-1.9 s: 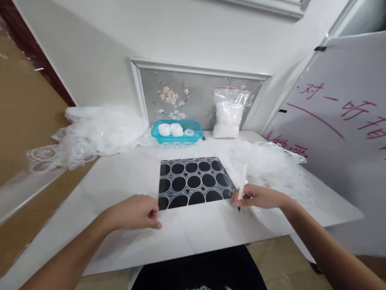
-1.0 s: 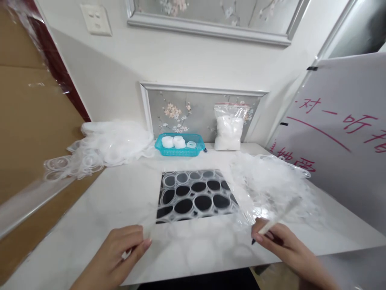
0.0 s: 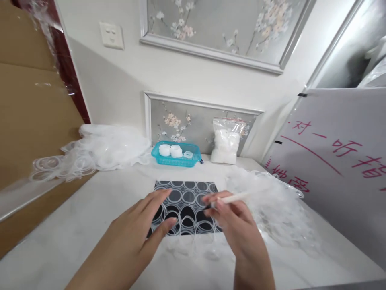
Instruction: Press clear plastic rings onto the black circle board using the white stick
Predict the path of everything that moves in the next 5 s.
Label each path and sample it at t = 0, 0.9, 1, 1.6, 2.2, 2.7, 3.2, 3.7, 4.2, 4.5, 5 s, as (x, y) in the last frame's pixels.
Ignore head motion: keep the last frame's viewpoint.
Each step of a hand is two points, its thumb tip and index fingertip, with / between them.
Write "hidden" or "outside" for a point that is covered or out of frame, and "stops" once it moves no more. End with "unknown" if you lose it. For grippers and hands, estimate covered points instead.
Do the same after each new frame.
white stick with black tip: (235, 197) (209, 139) (208, 140) (211, 144) (215, 142) (219, 142) (229, 141) (221, 141) (213, 153) (242, 148) (255, 144)
translucent plastic ring: hidden (186, 148) (185, 148) (184, 154) (178, 154) (177, 151) (177, 148) (180, 155) (174, 155) (183, 144) (187, 150)
left hand: (169, 219)/(170, 191) (183, 155)/(179, 159) (181, 151)/(176, 156) (178, 158)/(176, 168) (174, 167)/(173, 169) (179, 160)/(172, 175) (172, 165)/(177, 166) (175, 174)/(169, 184) (169, 154)/(180, 151) (175, 161)/(176, 174) (178, 175)/(182, 169)
right hand: (219, 202)/(212, 204) (200, 135)/(196, 139) (201, 134)/(197, 139) (209, 147)/(201, 155) (211, 142)/(204, 149) (215, 144)/(208, 151) (232, 133)/(223, 143) (224, 132)/(215, 141) (195, 176)/(187, 182) (249, 137)/(232, 154) (261, 131)/(244, 143)

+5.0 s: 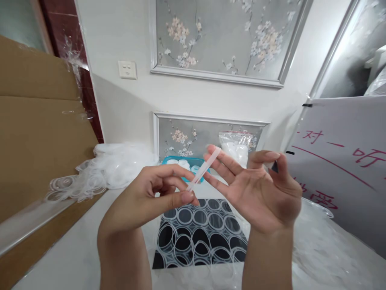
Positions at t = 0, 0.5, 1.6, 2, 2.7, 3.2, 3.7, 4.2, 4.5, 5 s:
white stick with black tip: (275, 164) (274, 162) (266, 159) (269, 172) (245, 164) (239, 168) (239, 169) (260, 177) (257, 165) (251, 163)
translucent plastic ring: (203, 169) (204, 170) (213, 176) (194, 169) (150, 168) (176, 147) (185, 149) (206, 157) (196, 150) (201, 158)
left hand: (195, 195)/(198, 188) (195, 196)/(195, 177) (202, 184)/(205, 194) (202, 185)/(194, 143) (126, 189)/(167, 129) (156, 140)/(203, 135) (173, 142)/(209, 137) (221, 165)/(197, 132) (206, 166)/(191, 129) (205, 172)/(198, 136)
right hand: (280, 150)/(264, 163) (278, 148)/(262, 161) (269, 163)/(256, 176) (236, 195)/(229, 199) (211, 164)/(206, 166) (216, 157)/(217, 159) (217, 158)/(216, 161) (235, 159)/(238, 161) (234, 156)/(235, 157) (216, 161)/(216, 161)

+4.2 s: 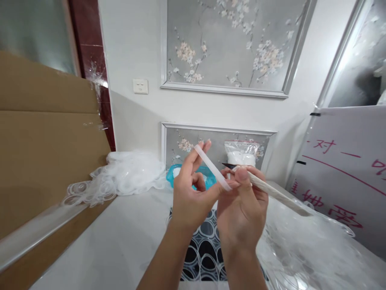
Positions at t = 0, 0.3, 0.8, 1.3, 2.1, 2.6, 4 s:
white stick with black tip: (263, 186) (261, 175) (254, 173) (258, 172) (302, 170) (279, 168) (199, 177)
translucent plastic ring: (212, 168) (203, 161) (207, 167) (209, 171) (200, 159) hidden (206, 179)
left hand: (226, 174)/(204, 143) (212, 175)/(199, 140) (211, 181)/(205, 147) (218, 187)/(210, 149) (207, 160)/(201, 153) unknown
right hand: (240, 169)/(242, 171) (238, 166)/(240, 167) (222, 170)/(221, 170) (224, 168)/(223, 169) (288, 156)/(287, 160) (280, 167)/(280, 170) (186, 187)/(187, 189)

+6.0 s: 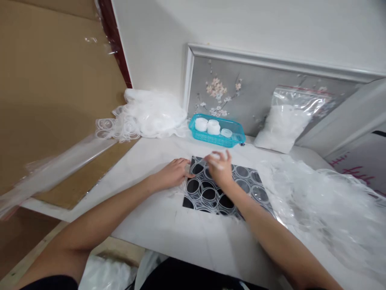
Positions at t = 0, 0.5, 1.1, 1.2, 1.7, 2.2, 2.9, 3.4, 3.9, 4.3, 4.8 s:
white stick with black tip: (217, 157) (236, 172) (231, 179) (232, 178) (235, 176) (241, 177) (251, 178) (239, 192) (273, 172) (248, 176) (247, 176)
left hand: (184, 175)/(194, 177) (203, 190)/(210, 184) (202, 191)/(210, 184) (202, 191)/(210, 184) (202, 192)/(210, 185) (199, 189)/(208, 185) (223, 204)/(223, 190) (222, 207)/(223, 191) (223, 199)/(223, 190) (228, 201)/(226, 188) (227, 203)/(225, 190)
right hand: (212, 159)/(207, 160) (217, 174)/(216, 179) (214, 178)/(212, 179) stops

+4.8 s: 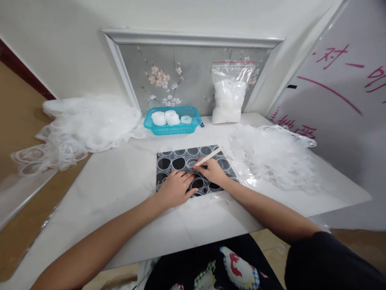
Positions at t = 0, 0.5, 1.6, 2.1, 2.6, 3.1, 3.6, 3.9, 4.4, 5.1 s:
white stick with black tip: (207, 158) (233, 132) (225, 163) (247, 150) (244, 159) (235, 156) (235, 142) (231, 144) (231, 144) (255, 119)
left hand: (197, 189)/(195, 178) (195, 189)/(193, 179) (210, 198)/(207, 178) (212, 193)/(208, 177) (224, 192)/(219, 174) (222, 199)/(219, 175) (215, 177)/(211, 161) (207, 168)/(202, 159) (208, 170)/(203, 159) (209, 182)/(203, 161)
right hand: (194, 166)/(194, 169) (215, 140)/(212, 141) (210, 168)/(207, 171) (231, 148)/(227, 151) (225, 163)/(223, 168) (235, 152)/(229, 152) (222, 146)/(221, 149) (219, 148)/(221, 154) (219, 149)/(219, 153) (245, 124)/(243, 125)

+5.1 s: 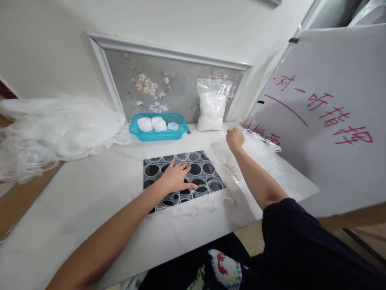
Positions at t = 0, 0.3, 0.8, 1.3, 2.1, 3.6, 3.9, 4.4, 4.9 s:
white stick with black tip: (235, 129) (212, 141) (202, 152) (196, 158) (193, 149) (197, 129) (183, 150) (182, 152) (175, 150)
left hand: (197, 187)/(190, 168) (196, 181)/(190, 166) (195, 182)/(189, 168) (195, 183)/(190, 166) (193, 183)/(186, 168) (188, 180)/(185, 165) (170, 180)/(165, 171) (169, 185)/(166, 171) (169, 186)/(166, 173)
right hand: (227, 133)/(226, 134) (202, 146)/(201, 147) (192, 157)/(191, 160) (192, 160)/(189, 160) (181, 158)/(183, 162) (189, 133)/(188, 134) (169, 158)/(170, 163) (168, 161)/(169, 164) (174, 151)/(171, 152)

